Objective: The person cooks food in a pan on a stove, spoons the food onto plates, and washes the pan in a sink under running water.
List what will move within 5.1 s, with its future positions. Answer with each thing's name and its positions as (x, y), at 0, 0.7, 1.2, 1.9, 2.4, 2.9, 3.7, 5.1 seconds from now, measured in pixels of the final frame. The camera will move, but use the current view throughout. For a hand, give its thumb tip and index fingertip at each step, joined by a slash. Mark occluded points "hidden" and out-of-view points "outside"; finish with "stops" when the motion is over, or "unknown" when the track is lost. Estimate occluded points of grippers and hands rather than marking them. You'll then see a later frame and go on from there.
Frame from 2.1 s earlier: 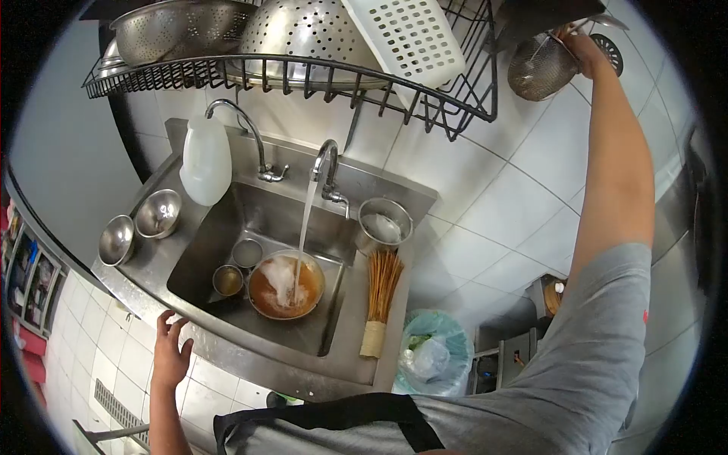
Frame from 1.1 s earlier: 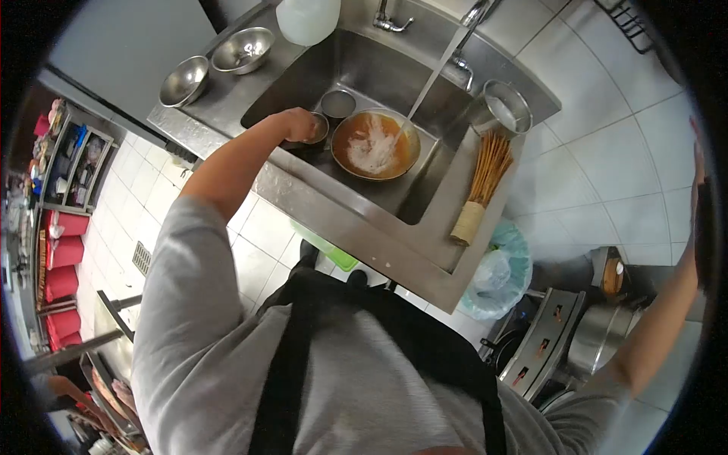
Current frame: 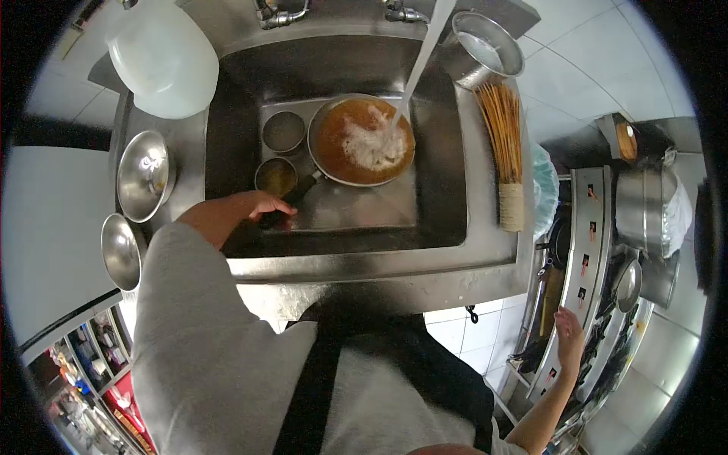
steel wok with black handle: (361, 140) (331, 142) (348, 190) (322, 196) (318, 193) (322, 189) (312, 182) (320, 181)
green scouring cloth: (482, 52) (477, 49) (485, 41) (359, 210) (364, 177) (346, 155) (309, 151) (337, 176)
left hand: (297, 214)/(295, 215) (247, 199)/(239, 176) (285, 245)/(269, 242) (266, 242)/(248, 233) stops
right hand: (560, 319)/(563, 309) (497, 58)/(478, 42) (494, 33)/(487, 27) (348, 207)/(345, 199) (370, 187)/(371, 183) (329, 174)/(329, 159) (325, 156)/(326, 148) (337, 185)/(329, 170)

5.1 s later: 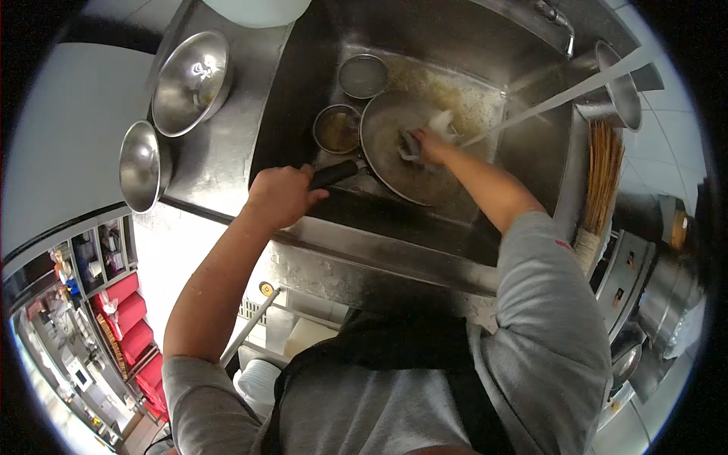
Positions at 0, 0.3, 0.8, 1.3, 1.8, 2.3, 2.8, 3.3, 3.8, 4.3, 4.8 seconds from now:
steel wok with black handle: (407, 149) (409, 147) (415, 152) (418, 154) (422, 159) (423, 159) (428, 168) (426, 167) (425, 159) (433, 169) (430, 165)
green scouring cloth: (408, 146) (392, 136) (396, 131) (406, 135) (413, 152) (434, 147) (439, 184) (434, 165) (437, 151) (421, 180) (415, 114)
left hand: (323, 194)/(300, 182) (325, 193)/(304, 181) (330, 195)/(308, 183) (337, 197)/(315, 187) (338, 196)/(321, 180) (342, 200)/(323, 183) (344, 203)/(323, 190) (345, 202)/(323, 190) (348, 200)/(325, 189) (350, 203)/(329, 193) (351, 202)/(333, 185)
right hand: (409, 156)/(404, 137) (406, 153)/(398, 128) (403, 150)/(404, 141) (406, 146)/(405, 131) (411, 166)/(411, 152) (438, 165)/(437, 159) (443, 185)/(432, 170) (448, 167)/(441, 161) (440, 154)/(441, 143) (418, 178)/(421, 161) (427, 128)/(430, 113)

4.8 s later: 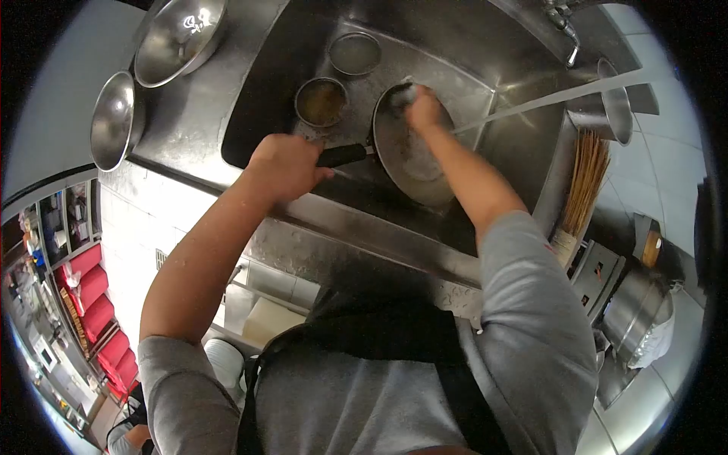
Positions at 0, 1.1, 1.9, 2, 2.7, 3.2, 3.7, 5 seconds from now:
steel wok with black handle: (415, 146) (427, 164) (451, 155) (451, 155) (427, 129) (436, 107) (494, 186) (502, 179)
green scouring cloth: (402, 98) (611, 102) stops
left hand: (329, 173)/(311, 154) (347, 81)/(320, 75) (543, 86)/(558, 97) (552, 83)/(555, 100) (295, 120)/(293, 123) (235, 168)/(239, 155) (538, 131)/(544, 68) (544, 116)/(526, 99)
right hand: (412, 113)/(417, 99) (597, 82)/(592, 80) (529, 107)/(516, 101) (546, 90)/(524, 72) (323, 134)/(315, 128) (343, 117)/(340, 97) (585, 65)/(571, 62) (590, 48)/(583, 54)

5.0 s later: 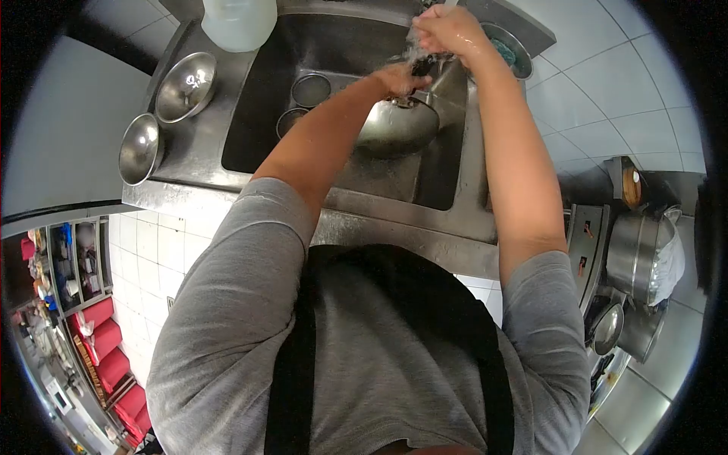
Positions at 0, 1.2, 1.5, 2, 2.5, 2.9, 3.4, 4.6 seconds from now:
steel wok with black handle: (397, 126) (374, 107) (366, 106) (360, 114) (360, 108) (366, 109) (373, 123) (419, 100)
left hand: (430, 82)/(420, 79) (215, 97)/(242, 103) (205, 91)/(232, 97) (203, 78)/(232, 87) (209, 72)/(238, 81) (230, 55)/(256, 69) (260, 54)/(277, 72) (440, 44)/(429, 45)
right hand: (416, 19)/(421, 25) (392, 130)/(390, 135) (381, 96)/(371, 86) (390, 108)/(387, 101) (382, 110)/(379, 97) (394, 99)/(390, 91) (339, 127)/(331, 123) (459, 38)/(458, 40)

